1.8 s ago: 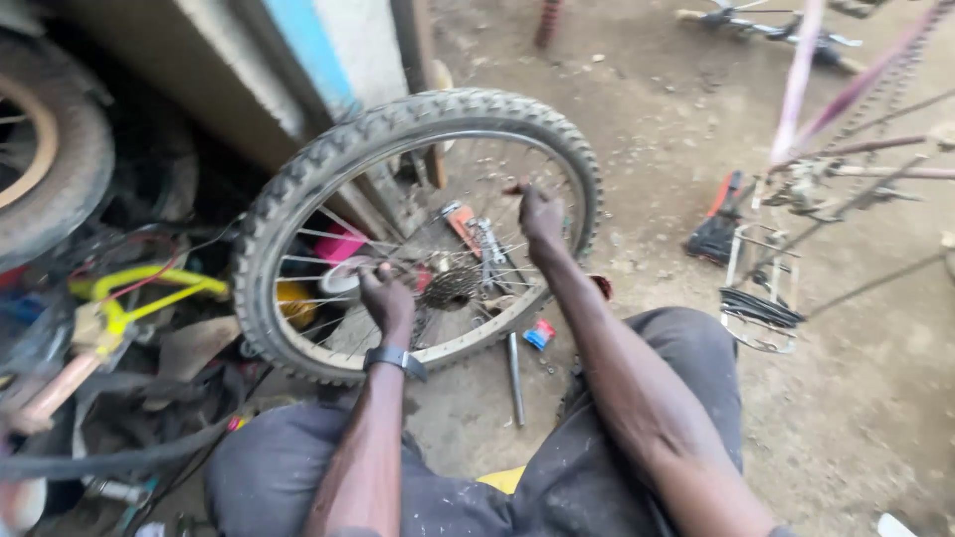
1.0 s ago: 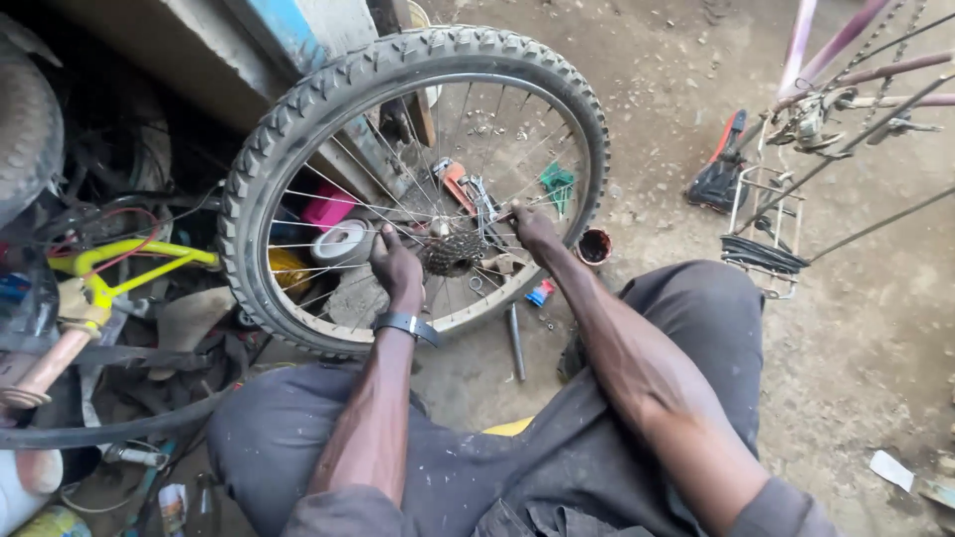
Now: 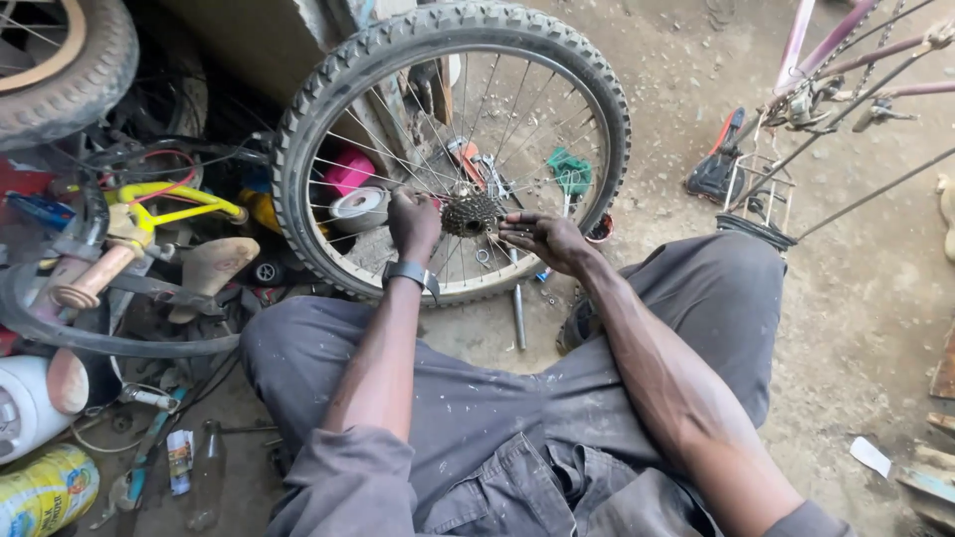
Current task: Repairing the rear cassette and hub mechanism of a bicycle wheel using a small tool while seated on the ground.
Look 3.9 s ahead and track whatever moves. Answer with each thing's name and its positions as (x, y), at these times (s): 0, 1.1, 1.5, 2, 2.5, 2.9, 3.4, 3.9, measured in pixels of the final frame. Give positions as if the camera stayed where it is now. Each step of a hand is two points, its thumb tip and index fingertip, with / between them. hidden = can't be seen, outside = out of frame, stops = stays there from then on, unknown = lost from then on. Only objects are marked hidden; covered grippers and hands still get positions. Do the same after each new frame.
left hand: (420, 198)/(417, 195) (497, 255)/(499, 250) (482, 243)/(482, 241) (455, 241)/(452, 234) stops
right hand: (533, 237)/(508, 219) (503, 257)/(502, 240) (489, 244)/(493, 234) (473, 238)/(481, 226) (472, 234)/(487, 215) (473, 231)/(488, 216) (471, 225)/(495, 213) (485, 233)/(484, 226)

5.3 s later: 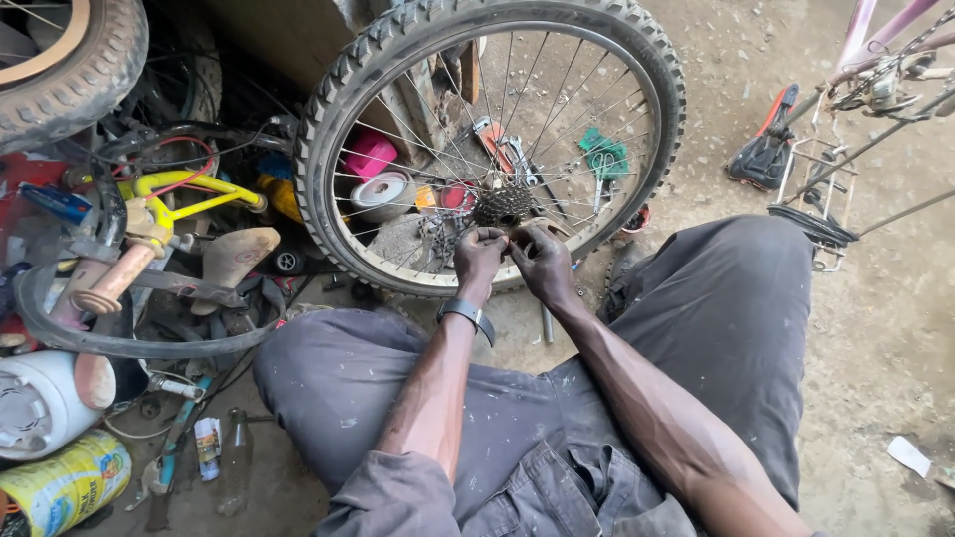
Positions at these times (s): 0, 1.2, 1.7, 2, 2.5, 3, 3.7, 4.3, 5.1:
red and blue packet of ball bearings: (572, 265) (572, 265) (572, 265) (572, 265) hidden hidden (584, 267) (594, 275) (582, 272)
left hand: (507, 240)/(504, 235) (493, 240)/(493, 244) (493, 236)/(493, 239) (485, 234)/(487, 236) (557, 200)/(554, 202) (593, 249)/(588, 245) (584, 322)/(574, 313) (586, 351)/(575, 339) (556, 278)/(545, 272)
right hand: (504, 244)/(508, 237) (508, 248)/(506, 220) (500, 250)/(505, 216) (504, 256)/(504, 221) (560, 266)/(551, 260) (600, 264)/(600, 262) (595, 273)/(598, 273) (603, 276)/(607, 280) (604, 274)/(603, 269)

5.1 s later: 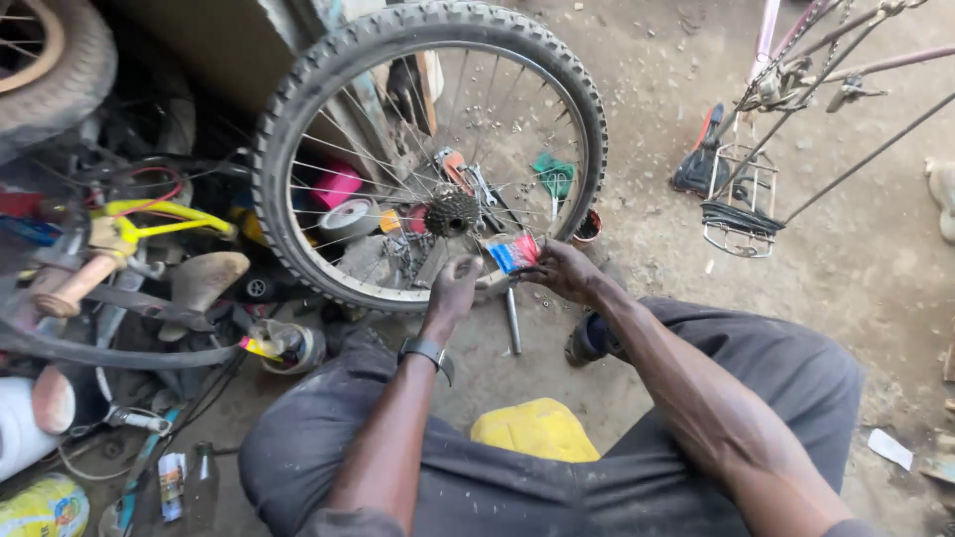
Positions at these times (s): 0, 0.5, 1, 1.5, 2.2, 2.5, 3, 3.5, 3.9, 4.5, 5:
red and blue packet of ball bearings: (513, 254) (496, 240) (461, 234) (474, 274) (397, 229) (402, 227) (426, 208) (472, 228) (486, 225) (479, 242) (480, 232)
left hand: (488, 259)/(482, 259) (485, 232)/(488, 228) (472, 243)/(457, 223) (483, 271)/(472, 256) (389, 217)/(383, 213) (392, 219)/(388, 211) (412, 208)/(412, 195) (468, 228)/(461, 213) (490, 235)/(474, 218) (473, 252)/(471, 242) (474, 244)/(467, 228)
right hand: (536, 256)/(535, 253) (527, 215)/(522, 217) (485, 217)/(481, 218) (493, 251)/(488, 239) (547, 190)/(544, 199) (516, 214)/(512, 191) (435, 297)/(432, 286) (488, 204)/(483, 206) (512, 211)/(507, 211) (492, 250)/(492, 232) (494, 241)/(492, 225)

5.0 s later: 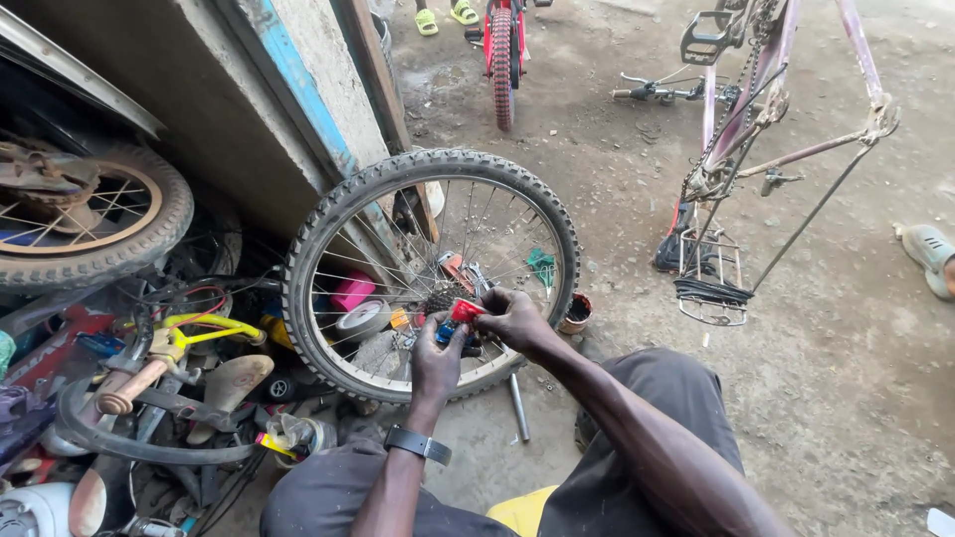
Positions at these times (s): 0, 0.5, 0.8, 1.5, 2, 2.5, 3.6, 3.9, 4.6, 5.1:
red and blue packet of ball bearings: (460, 318) (462, 317) (469, 317) (462, 322) (466, 325) (466, 321) (476, 324) (476, 331) (461, 352) (450, 348)
left hand: (456, 328)/(451, 316) (475, 321)/(470, 314) (479, 319)/(472, 308) (473, 323)/(464, 312) (473, 327)/(468, 319) (469, 327)/(465, 320) (480, 328)/(473, 321) (486, 336)/(478, 333) (469, 352)/(464, 353) (445, 337)/(442, 327)
right hand: (474, 325)/(472, 312) (474, 316)/(476, 306) (485, 319)/(479, 307) (479, 322)/(475, 318) (478, 319)/(480, 323) (480, 321)/(478, 315) (485, 314)/(489, 312) (493, 322)/(494, 318) (477, 345)/(475, 338) (494, 326)/(483, 315)

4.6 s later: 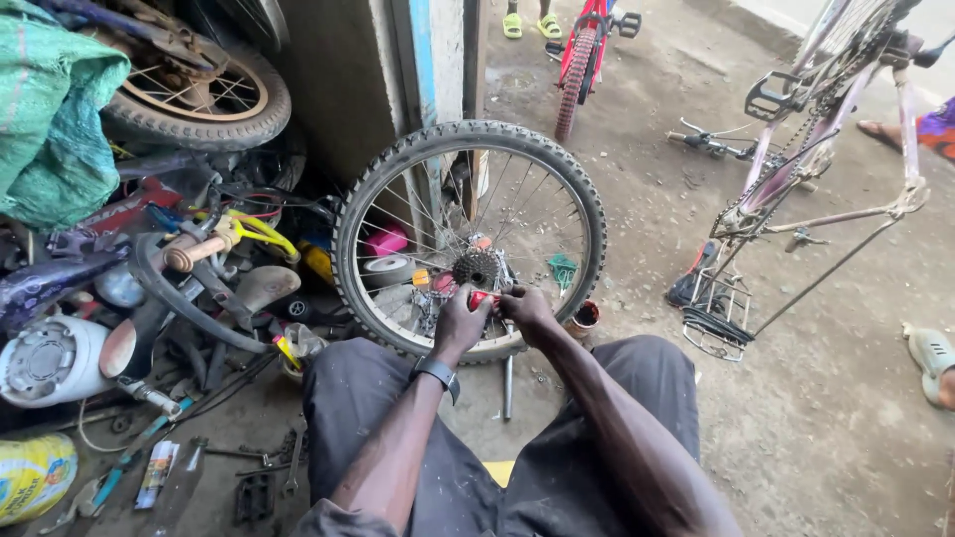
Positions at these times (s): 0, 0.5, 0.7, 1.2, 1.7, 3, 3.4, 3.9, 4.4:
red and blue packet of ball bearings: (480, 301) (478, 285) (471, 271) (424, 236) (423, 229) (414, 223) (413, 225) (413, 226) (430, 232)
left hand: (490, 299)/(484, 300) (477, 273)/(475, 267) (474, 254)/(467, 259) (433, 226)/(430, 228) (424, 215)/(420, 215) (416, 209)/(416, 210) (417, 212)/(418, 212) (416, 211)/(415, 211) (432, 220)/(430, 220)
right hand: (495, 301)/(494, 295) (520, 279)/(512, 268) (528, 275)/(522, 263) (496, 282)/(495, 280) (475, 286)/(480, 283) (465, 288)/(462, 272) (466, 291)/(467, 276) (464, 291)/(466, 275) (503, 327)/(494, 316)

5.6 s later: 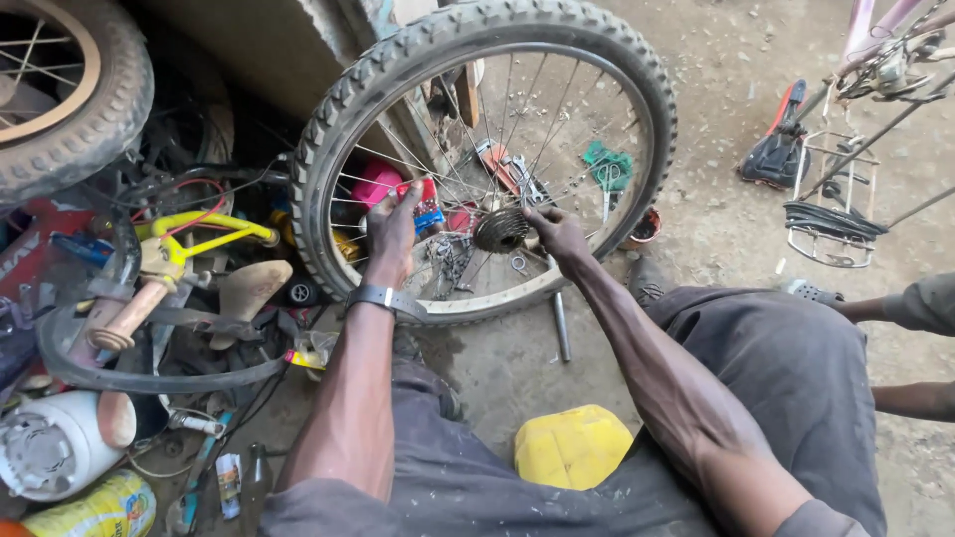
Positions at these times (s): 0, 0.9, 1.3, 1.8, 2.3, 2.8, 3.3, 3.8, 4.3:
bicycle rear wheel with knobby tyre and cassette: (485, 172) (450, 183) (464, 164) (463, 180) (459, 200) (444, 197) (444, 197) (458, 187) (466, 187)
red and blue packet of ball bearings: (422, 206) (429, 184) (465, 171) (446, 223) (449, 239) (461, 261) (471, 268) (482, 269) (482, 268)
left hand: (416, 187)/(415, 200) (436, 163)/(437, 169) (473, 151)/(465, 135) (452, 200)/(444, 194) (453, 220)/(447, 212) (469, 238)/(461, 232) (477, 242)/(455, 240) (489, 240)/(470, 241) (497, 245)/(485, 255)
right hand: (518, 211)/(525, 220) (510, 212)/(511, 237) (515, 221)/(521, 242) (541, 252)/(526, 243) (517, 258)/(517, 249) (533, 267)/(528, 264) (539, 256)/(524, 247) (519, 212)/(523, 212) (522, 207)/(526, 228)

